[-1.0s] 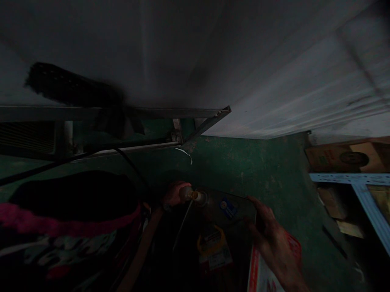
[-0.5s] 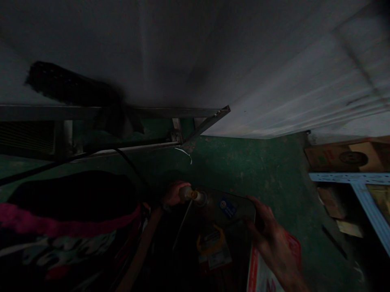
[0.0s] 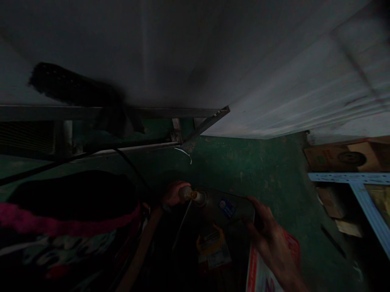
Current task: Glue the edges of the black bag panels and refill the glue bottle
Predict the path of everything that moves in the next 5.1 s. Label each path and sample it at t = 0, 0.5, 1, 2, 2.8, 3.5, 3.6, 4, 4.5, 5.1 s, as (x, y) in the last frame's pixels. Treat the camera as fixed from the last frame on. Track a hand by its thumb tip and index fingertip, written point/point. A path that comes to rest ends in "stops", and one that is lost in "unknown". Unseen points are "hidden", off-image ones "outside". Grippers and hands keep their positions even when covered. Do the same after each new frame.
right hand: (247, 216)/(247, 198) (248, 217)/(247, 198) (250, 218)/(250, 200) (256, 223)/(255, 203) (254, 221)/(253, 203) (247, 218)/(248, 200) (245, 217)/(246, 200) (246, 218)/(246, 199) stops

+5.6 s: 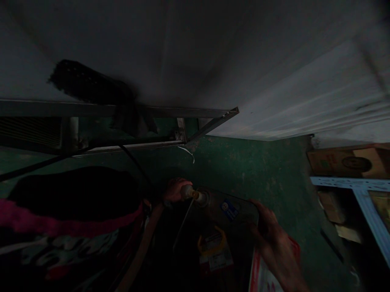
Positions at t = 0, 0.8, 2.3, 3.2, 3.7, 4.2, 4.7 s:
large metal glue can with yellow handle: (215, 243) (214, 243) (212, 243) (212, 243) (212, 243) (217, 246) (223, 250)
right hand: (251, 222)/(251, 202) (248, 219)/(249, 200) (248, 220)/(247, 201) (249, 220)/(248, 200) (248, 220)/(248, 200) (254, 223)/(253, 204) (261, 226)/(260, 208)

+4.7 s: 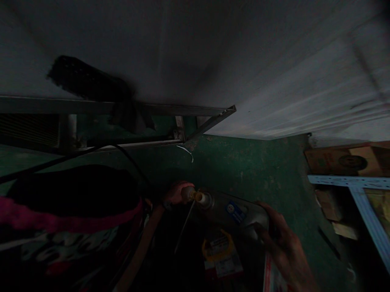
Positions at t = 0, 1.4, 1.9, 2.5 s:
translucent glue squeeze bottle: (188, 195) (206, 199) (219, 205) (229, 208)
large metal glue can with yellow handle: (221, 247) (270, 276) outside outside
left hand: (189, 201)/(194, 188) (206, 212)/(216, 192) (217, 217)/(227, 198) (224, 220)/(238, 201)
right hand: (258, 222)/(258, 205) (320, 248)/(308, 221) (354, 263)/(334, 230) (371, 271)/(346, 234)

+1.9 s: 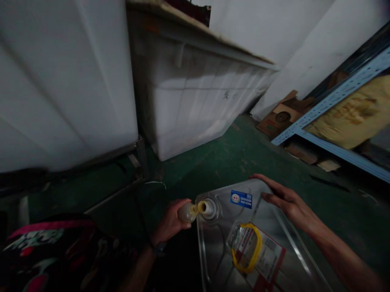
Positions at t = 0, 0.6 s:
large metal glue can with yellow handle: (253, 245) (260, 241)

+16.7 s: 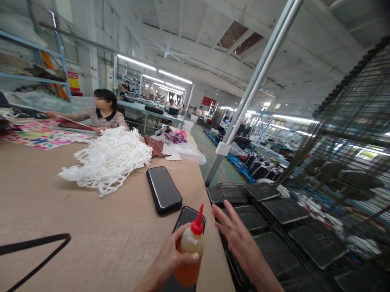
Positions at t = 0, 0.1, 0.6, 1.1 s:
translucent glue squeeze bottle: (190, 257) (185, 258) (170, 240) (181, 245)
red nozzle cap: (197, 225) (198, 229) (182, 217) (193, 222)
left hand: (201, 261)/(199, 227) (194, 268)/(199, 230) (179, 245)/(183, 215) (187, 253)/(193, 220)
right hand: (224, 232)/(219, 202) (217, 231)/(208, 205) (198, 223)/(198, 201) (193, 226)/(186, 221)

